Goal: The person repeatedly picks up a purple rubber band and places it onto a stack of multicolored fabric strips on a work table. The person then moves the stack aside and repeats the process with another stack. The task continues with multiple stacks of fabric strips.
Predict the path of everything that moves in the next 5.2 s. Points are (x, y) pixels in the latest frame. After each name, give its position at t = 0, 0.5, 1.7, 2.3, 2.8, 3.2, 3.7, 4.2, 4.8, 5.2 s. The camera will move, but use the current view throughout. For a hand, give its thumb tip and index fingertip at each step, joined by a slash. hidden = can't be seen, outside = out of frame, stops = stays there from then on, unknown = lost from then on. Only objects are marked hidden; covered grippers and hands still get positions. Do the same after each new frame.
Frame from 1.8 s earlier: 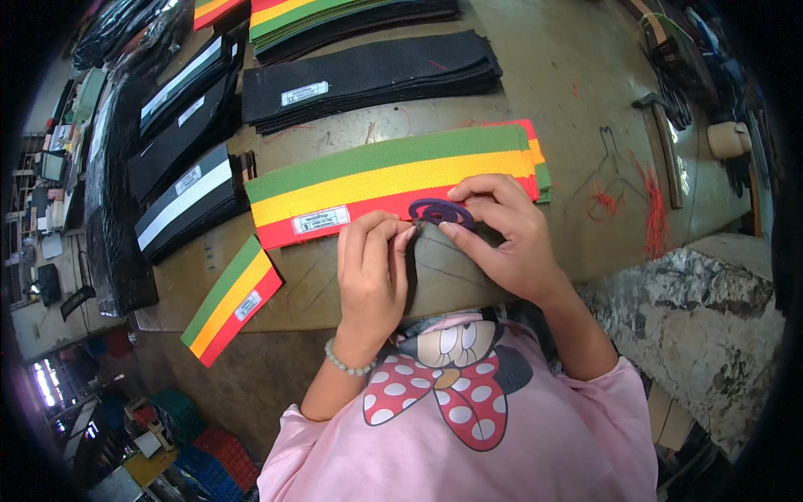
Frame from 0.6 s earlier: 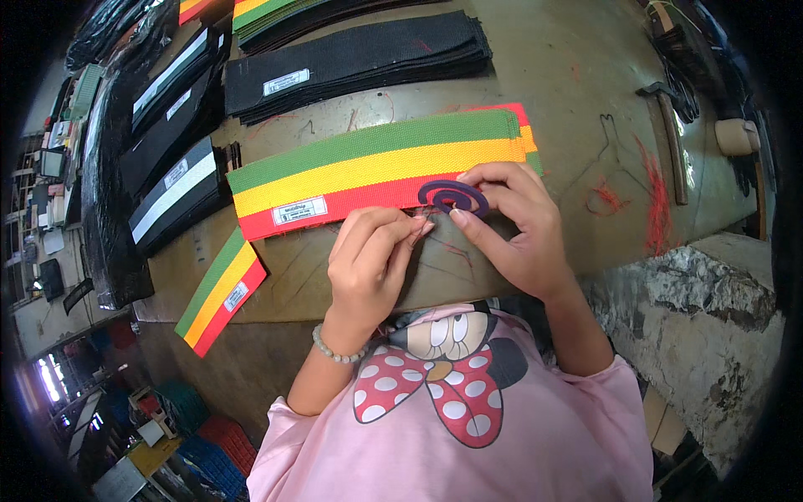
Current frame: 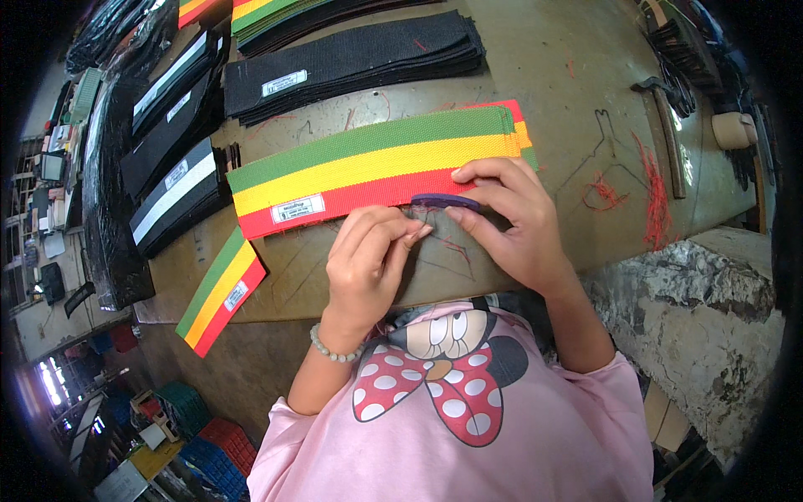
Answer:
purple spiral coil: (445, 202) (603, 144) (442, 131) (426, 136) (415, 141) (299, 192) (311, 155) (298, 173) (294, 166) (285, 169)
green, yellow and red fabric strip: (373, 164) (374, 163) (388, 185) (379, 192) (363, 196) stops
left hand: (414, 232)/(410, 226) (348, 216)/(350, 186) (384, 164)/(377, 147) (340, 168)/(337, 163) (285, 231)/(268, 210) (278, 218)/(271, 216) (294, 196)/(286, 187) (260, 191)/(262, 194) (251, 182)/(262, 185) (245, 173)/(258, 177)
right hand: (460, 211)/(466, 195) (586, 161)/(608, 136) (462, 135)/(461, 133) (429, 138)/(441, 145) (406, 142)/(419, 146) (296, 200)/(310, 190) (307, 159)/(324, 168) (296, 178)/(315, 181) (293, 173)/(311, 170) (285, 181)/(308, 177)

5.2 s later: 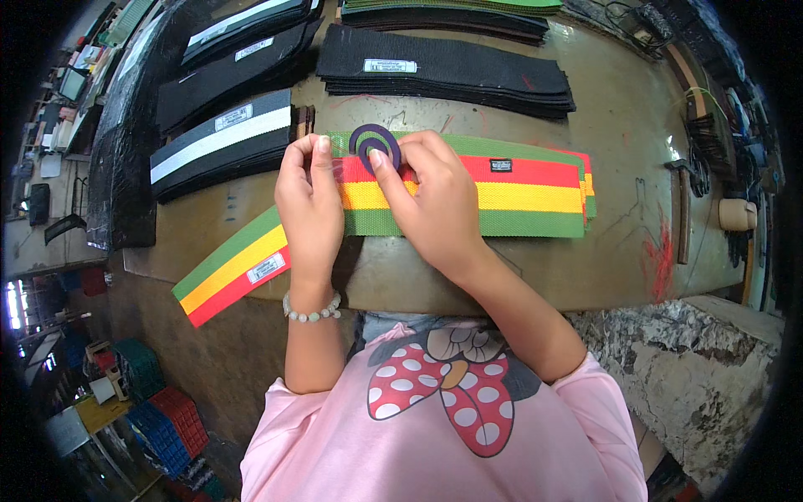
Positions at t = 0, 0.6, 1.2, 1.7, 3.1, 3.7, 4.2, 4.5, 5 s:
purple spiral coil: (375, 149) (616, 163) (624, 260) (641, 247) (535, 223) (533, 226) (534, 196) (520, 210) (511, 220)
green, yellow and red fabric strip: (458, 196) (449, 195) (243, 240) (246, 248) stops
left hand: (322, 140)/(328, 149) (449, 247)/(478, 220) (211, 245)/(209, 224) (502, 227)/(518, 206) (495, 239)/(495, 230) (480, 247)/(473, 244) (481, 227)/(482, 201) (472, 224)/(470, 218) (472, 230)/(467, 223)
right hand: (375, 161)/(393, 165) (624, 176)/(582, 165) (628, 261)/(621, 247) (642, 252)/(645, 245) (544, 233)/(541, 214) (544, 234)/(542, 214) (537, 212)/(538, 202) (527, 223)/(527, 209) (518, 232)/(520, 214)

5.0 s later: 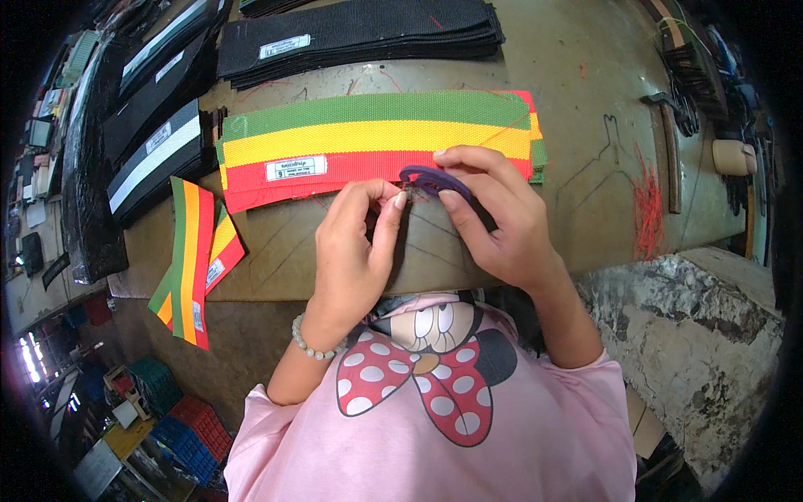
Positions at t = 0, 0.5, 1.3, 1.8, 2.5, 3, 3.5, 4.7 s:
purple spiral coil: (435, 183) (455, 164) (486, 214) (367, 146) (296, 176) (295, 182) (295, 159) (591, 216)
green, yellow and red fabric strip: (376, 138) (376, 138) (376, 138) (369, 133) (360, 142) (354, 140) (354, 140) (385, 134)
left hand: (396, 201)/(389, 194) (376, 212)/(374, 211) (354, 255)/(352, 247) (280, 196)/(267, 190) (271, 198)/(266, 199) (267, 195)/(264, 197) (264, 196)/(267, 200) (302, 187)/(310, 159)
right hand: (446, 196)/(445, 174) (463, 180)/(458, 160) (511, 210)/(471, 211) (386, 159)/(383, 155) (306, 187)/(311, 172) (306, 189)/(308, 175) (303, 169)/(308, 160) (599, 219)/(592, 195)

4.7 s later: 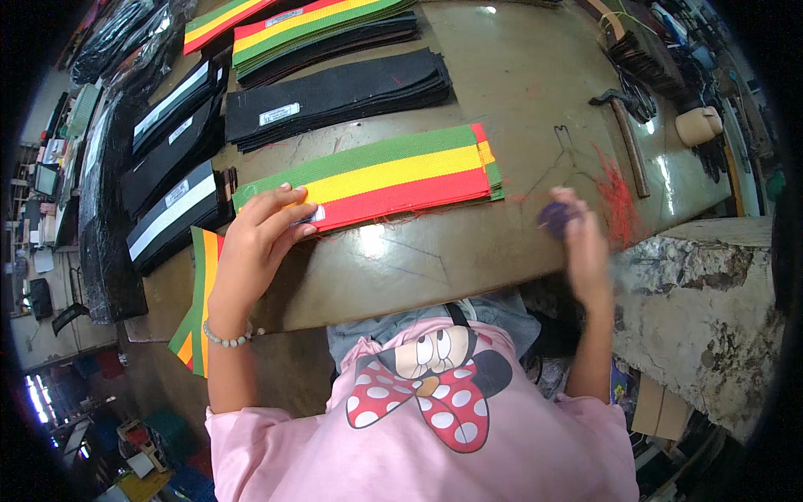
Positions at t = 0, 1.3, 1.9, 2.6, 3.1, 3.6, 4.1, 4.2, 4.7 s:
purple spiral coil: (560, 220) (389, 146) (418, 138) (482, 101) (292, 205) (290, 187) (576, 130) (583, 177) (599, 180)
green, yellow and red fabric strip: (366, 179) (356, 196) (353, 197) (351, 197) (351, 196) (354, 195) (352, 195) (357, 194) (365, 177)
left hand: (305, 231)/(309, 207) (274, 238)/(263, 225) (286, 235)/(271, 234) (269, 229)/(265, 230) (271, 230)/(266, 229) (292, 241)/(281, 235) (439, 260)/(444, 233) (384, 245)/(378, 215) (280, 234)/(296, 201)
right hand: (566, 219)/(558, 201) (397, 154)/(409, 161) (423, 143)/(424, 145) (475, 131)/(480, 127) (299, 214)/(306, 209) (294, 199)/(303, 196) (577, 144)/(556, 127) (576, 191)/(557, 164) (598, 183)/(584, 174)

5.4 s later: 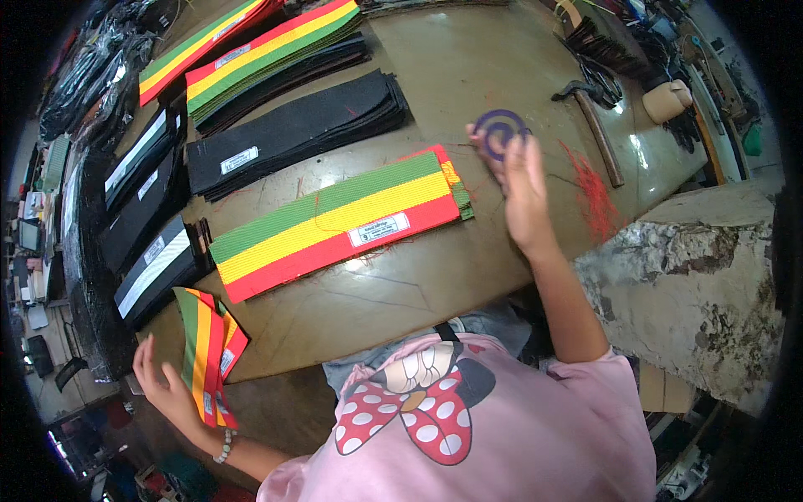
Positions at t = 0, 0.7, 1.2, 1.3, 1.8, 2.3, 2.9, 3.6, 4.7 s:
purple spiral coil: (501, 134) (629, 156) (578, 167) (609, 146) (617, 71) (581, 70) (381, 231) (381, 237) (379, 225)
pile of red thread scraps: (593, 195) (593, 196) (566, 184) (559, 169) stops
left hand: (161, 360)/(152, 334) (507, 202)/(483, 154) (539, 181)/(520, 135) (543, 202)/(537, 150) (490, 208)/(488, 201) (400, 247)/(406, 223) (357, 270)/(347, 257) (351, 266)/(344, 260) (337, 235)/(328, 232)
right hand: (514, 143)/(488, 141) (638, 169)/(623, 165) (600, 174)/(584, 167) (620, 156)/(603, 137) (611, 78)/(603, 80) (580, 81)/(586, 81) (393, 243)/(391, 234) (395, 249)/(389, 236) (386, 240)/(394, 239)

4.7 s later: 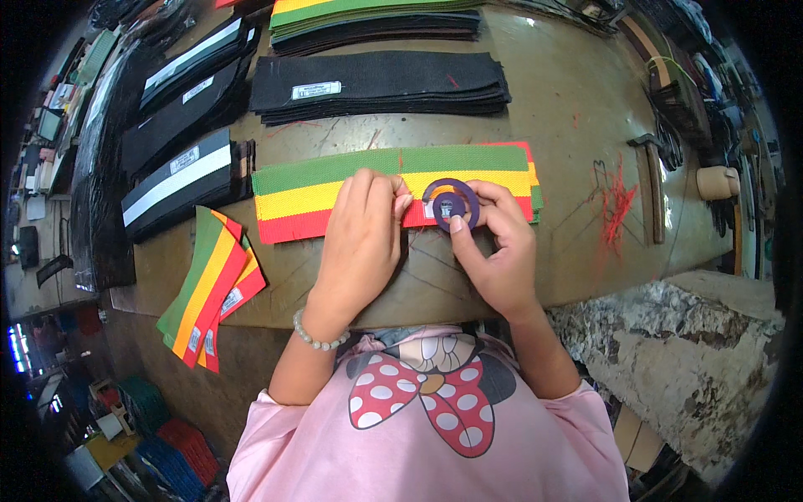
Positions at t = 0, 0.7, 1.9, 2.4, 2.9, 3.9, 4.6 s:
purple spiral coil: (450, 205) (470, 179) (383, 225) (374, 222) (364, 232) (604, 186) (458, 180)
green, yellow and red fabric strip: (395, 188) (395, 188) (395, 188) (395, 188) (395, 188) (391, 183) (405, 211)
left hand: (403, 201)/(395, 194) (380, 279)/(364, 285) (348, 249)/(346, 238) (337, 258)/(336, 248) (341, 260)/(342, 251) (350, 219)/(365, 198) (420, 203)/(410, 198)
right hand: (453, 222)/(460, 223) (472, 198)/(469, 197) (400, 244)/(396, 222) (392, 238)/(392, 223) (384, 244)/(384, 230) (601, 198)/(602, 203) (464, 194)/(468, 194)

